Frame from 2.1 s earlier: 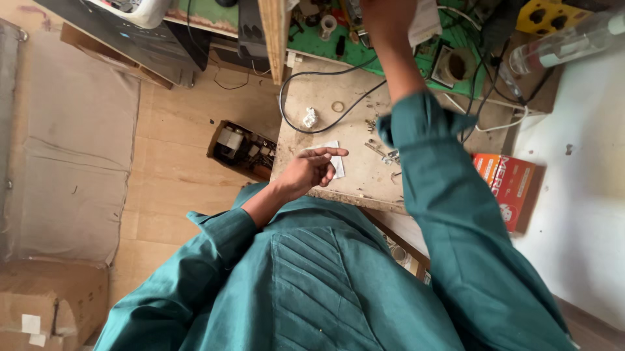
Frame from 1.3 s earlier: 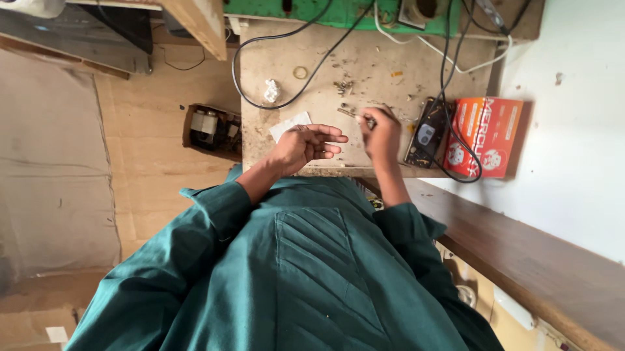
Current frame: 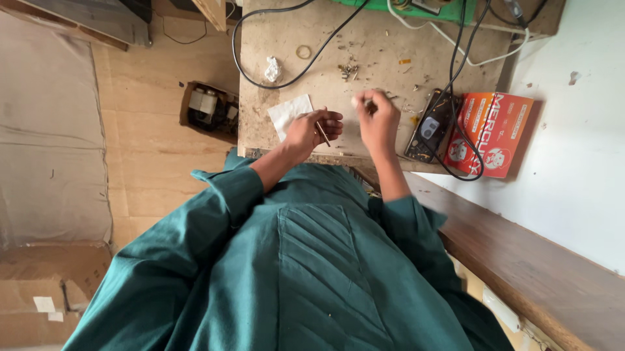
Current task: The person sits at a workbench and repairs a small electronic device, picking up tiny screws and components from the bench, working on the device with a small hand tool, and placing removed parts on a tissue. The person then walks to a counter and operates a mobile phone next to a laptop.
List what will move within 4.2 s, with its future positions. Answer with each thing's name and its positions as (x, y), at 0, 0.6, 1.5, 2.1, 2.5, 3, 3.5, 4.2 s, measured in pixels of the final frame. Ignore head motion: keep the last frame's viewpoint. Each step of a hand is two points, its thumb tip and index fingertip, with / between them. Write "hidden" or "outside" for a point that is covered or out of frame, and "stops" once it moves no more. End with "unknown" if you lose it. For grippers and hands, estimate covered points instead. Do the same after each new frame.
thin wooden stick: (322, 134) (330, 141) (330, 143) (339, 141) (336, 138) (337, 144) (341, 140) (328, 140)
small white plastic parts: (368, 109) (368, 109) (368, 109) (371, 111) (370, 109) (339, 134) (341, 128) (330, 129)
left hand: (322, 109)/(338, 118) (332, 116)/(345, 127) (328, 120)/(342, 128) (339, 118)/(351, 126) (337, 114)/(350, 123) (338, 119)/(347, 128) (339, 110)/(347, 118) (330, 114)/(341, 124)
right hand: (354, 102)/(356, 99) (354, 98)/(358, 95) (369, 108)/(378, 100) (368, 116)/(379, 104) (383, 105)/(386, 103) (368, 109)/(372, 102) (358, 125)/(363, 122) (367, 109)/(368, 111)

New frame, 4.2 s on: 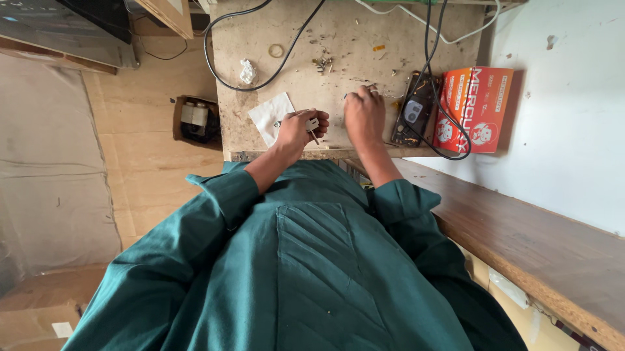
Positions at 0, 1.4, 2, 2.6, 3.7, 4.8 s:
thin wooden stick: (312, 136) (322, 143) (315, 140) (327, 140) (335, 132) (311, 139)
small white plastic parts: (312, 124) (320, 131) (315, 131) (329, 129) (335, 120) (307, 127)
left hand: (313, 110)/(325, 118) (322, 114)/(332, 126) (317, 113)/(328, 125) (331, 112)/(342, 124) (334, 103)/(346, 114) (309, 109)/(321, 120)
right hand: (348, 100)/(350, 102) (358, 112)/(359, 106) (369, 103)/(373, 103) (363, 103)/(365, 99) (365, 105)/(366, 100) (394, 85)/(397, 83)

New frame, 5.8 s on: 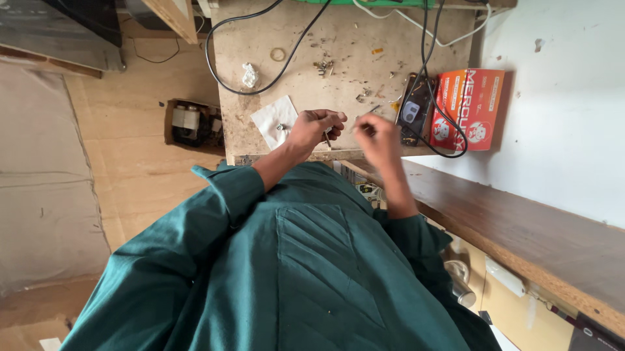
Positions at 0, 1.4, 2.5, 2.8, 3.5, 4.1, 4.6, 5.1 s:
thin wooden stick: (327, 140) (161, 167) (293, 164) (294, 157) (316, 173) (305, 171) (306, 168) hidden
small white plastic parts: hidden (150, 158) (287, 151) (291, 148) (295, 152) (299, 156) (298, 152) (225, 173)
left hand: (339, 116)/(342, 122) (141, 139)/(158, 141) (289, 133)/(300, 140) (294, 129)/(306, 138) (328, 150)/(334, 153) (296, 127)/(317, 145) (292, 127)/(314, 138) (217, 156)/(232, 157)
right hand: (358, 128)/(359, 126) outside (381, 94)/(386, 94) (384, 102)/(387, 102) (351, 143)/(345, 149) (333, 146)/(328, 152) (311, 156)/(305, 151) (350, 138)/(346, 132)

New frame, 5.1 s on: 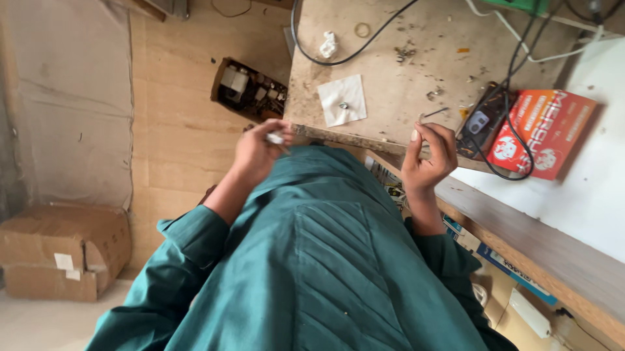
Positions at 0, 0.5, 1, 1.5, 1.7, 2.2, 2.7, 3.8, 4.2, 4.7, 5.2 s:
short black strip: (436, 112) (436, 112) (436, 112) (436, 112) (436, 112) (440, 101) (442, 101) hidden hidden hidden hidden
left hand: (273, 120)/(286, 124) (216, 84)/(235, 99) (244, 110)/(249, 96) (363, 127)/(370, 123) (386, 130)/(390, 126) (423, 108)/(422, 102) (430, 98)/(429, 96) (391, 111)/(397, 123) (385, 113)/(388, 125) (409, 118)/(409, 133) (398, 110)/(399, 123)
right hand: (418, 132)/(418, 124) (417, 131)/(414, 123) (437, 126)/(440, 122) (439, 117)/(442, 105) (436, 112)/(441, 106) (458, 120)/(458, 119) (449, 134)/(451, 134) (410, 130)/(415, 126) (437, 133)/(444, 128) (442, 121)/(448, 119) (457, 109)/(463, 109)

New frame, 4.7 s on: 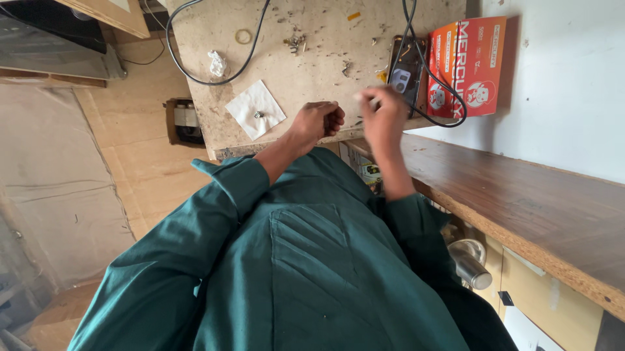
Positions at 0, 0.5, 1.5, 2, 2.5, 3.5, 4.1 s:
yellow tape scrap: (382, 76) hidden hidden hidden hidden (306, 120) (314, 123)
opened black smartphone: (405, 74) (405, 74) (402, 68) (408, 72) (401, 62) (400, 75) (400, 75)
left hand: (334, 101)/(340, 116) (319, 98)/(324, 110) (305, 87)/(301, 100) (312, 109)/(315, 122) (300, 93)/(302, 103) (313, 85)/(322, 95) (313, 84)/(326, 95)
right hand: (361, 94)/(365, 90) (377, 75)/(381, 74) (377, 50)/(382, 42) (374, 41)/(380, 39) (373, 75)/(375, 69) (358, 77)/(358, 79) (320, 98)/(322, 95)

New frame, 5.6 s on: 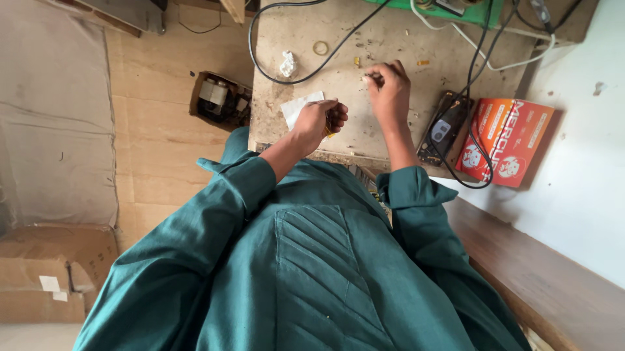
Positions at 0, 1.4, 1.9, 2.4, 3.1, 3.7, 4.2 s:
yellow tape scrap: (329, 134) hidden hidden (318, 126) (325, 121) (324, 136) (323, 141)
bunch of tiny metal scraps: (372, 77) hidden hidden (320, 109) (325, 108) (326, 119) (322, 125)
left hand: (333, 100)/(342, 111) (327, 82)/(336, 94) (338, 86)/(358, 102) (319, 90)/(331, 100) (325, 89)/(339, 99) (326, 105)/(338, 115) (323, 108)/(335, 118)
right hand: (366, 79)/(370, 73) (348, 84)/(350, 79) (366, 61)/(364, 53) (366, 45)/(368, 38) (358, 64)/(362, 62) (381, 69)/(385, 66) (375, 71)/(380, 72)

